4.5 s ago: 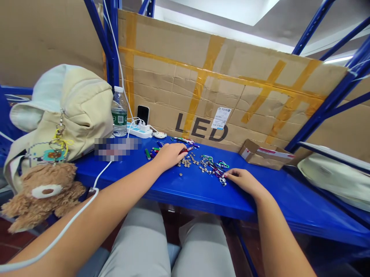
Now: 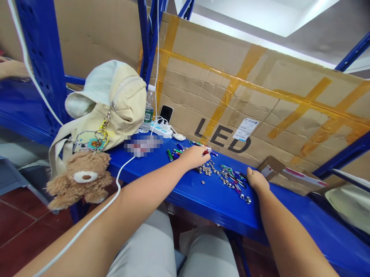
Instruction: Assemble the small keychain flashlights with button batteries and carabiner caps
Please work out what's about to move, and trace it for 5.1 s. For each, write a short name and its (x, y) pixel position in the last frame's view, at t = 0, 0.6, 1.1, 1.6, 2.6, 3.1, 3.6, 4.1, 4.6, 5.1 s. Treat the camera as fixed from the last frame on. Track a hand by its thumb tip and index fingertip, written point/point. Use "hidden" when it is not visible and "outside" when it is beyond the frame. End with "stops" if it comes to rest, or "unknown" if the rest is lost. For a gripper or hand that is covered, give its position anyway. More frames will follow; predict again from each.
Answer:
left hand: (208, 155)/(205, 158) (209, 154)/(204, 158) (207, 151)/(202, 156) (207, 151)/(202, 156) (216, 156)/(210, 160) (212, 151)/(208, 158) (216, 156)/(211, 158) (215, 156)/(206, 159) (214, 150)/(204, 156) (214, 151)/(208, 155)

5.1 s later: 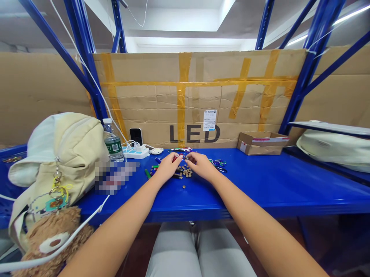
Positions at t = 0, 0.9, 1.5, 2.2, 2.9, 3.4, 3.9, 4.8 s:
red keychain flashlight: (175, 158) (176, 161) (177, 159) (178, 160) (182, 165) (183, 163) (178, 160) (186, 142)
left hand: (182, 156)/(180, 161) (183, 159)/(178, 166) (183, 159)/(185, 157) (184, 159)/(185, 158) (186, 166)/(183, 166) (183, 166)/(182, 165) (181, 161)/(181, 158) (179, 149)/(178, 149)
right hand: (186, 161)/(186, 162) (186, 161)/(187, 162) (184, 161)/(182, 159) (187, 160)/(189, 165) (190, 157)/(192, 163) (186, 164)/(187, 169) (187, 159)/(188, 164) (207, 149)/(206, 152)

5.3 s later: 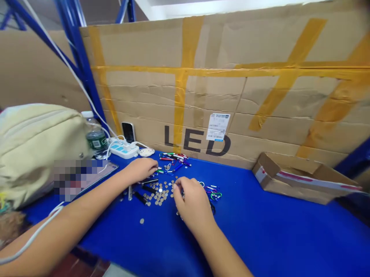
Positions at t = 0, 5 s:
left hand: (156, 168)/(156, 169) (162, 172)/(162, 171)
right hand: (177, 185)/(174, 188) (153, 241)/(153, 223)

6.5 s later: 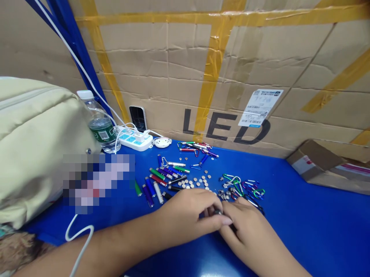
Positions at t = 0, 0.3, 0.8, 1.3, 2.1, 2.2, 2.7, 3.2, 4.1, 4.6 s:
silver flashlight body: (216, 212) hidden hidden hidden hidden hidden hidden hidden (219, 224) (219, 224)
silver carabiner cap: hidden (226, 216) (220, 217) (224, 205) (224, 201) (223, 200) (259, 189) (289, 187) (233, 195) (227, 198)
left hand: (229, 224)/(223, 218) (221, 208)/(219, 216) (219, 207)/(215, 216) (231, 220)/(222, 216) (221, 209)/(217, 216) (220, 210)/(216, 217) (201, 145)/(198, 148) (203, 144)/(202, 145) (222, 203)/(221, 187) (224, 209)/(221, 208)
right hand: (220, 214)/(224, 226) (219, 211)/(223, 217) (221, 213)/(223, 217) (223, 210)/(224, 220) (223, 206)/(226, 219) (223, 205)/(224, 218) (257, 194)/(257, 215) (287, 184)/(284, 209) (233, 198)/(237, 217) (226, 202)/(229, 213)

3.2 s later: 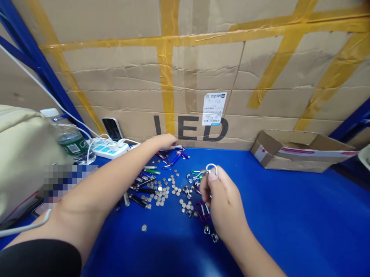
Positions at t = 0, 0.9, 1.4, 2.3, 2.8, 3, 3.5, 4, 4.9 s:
silver carabiner cap: (212, 171) (178, 186) (178, 190) (177, 191) (175, 190) (176, 190) (177, 189) (177, 187) hidden
left hand: (174, 147)/(174, 147) (169, 194)/(174, 181) (171, 199)/(172, 199) (169, 198)/(168, 200) (168, 198)/(166, 203) (169, 200)/(168, 203) (171, 199)/(168, 201) (173, 201)/(175, 198) (162, 188)/(164, 185)
right hand: (209, 169)/(208, 190) (175, 188)/(181, 205) (177, 194)/(181, 204) (175, 196)/(178, 205) (174, 191)/(174, 204) (176, 192)/(174, 203) (176, 189)/(171, 184) (174, 187)/(171, 184) (207, 182)/(207, 179)

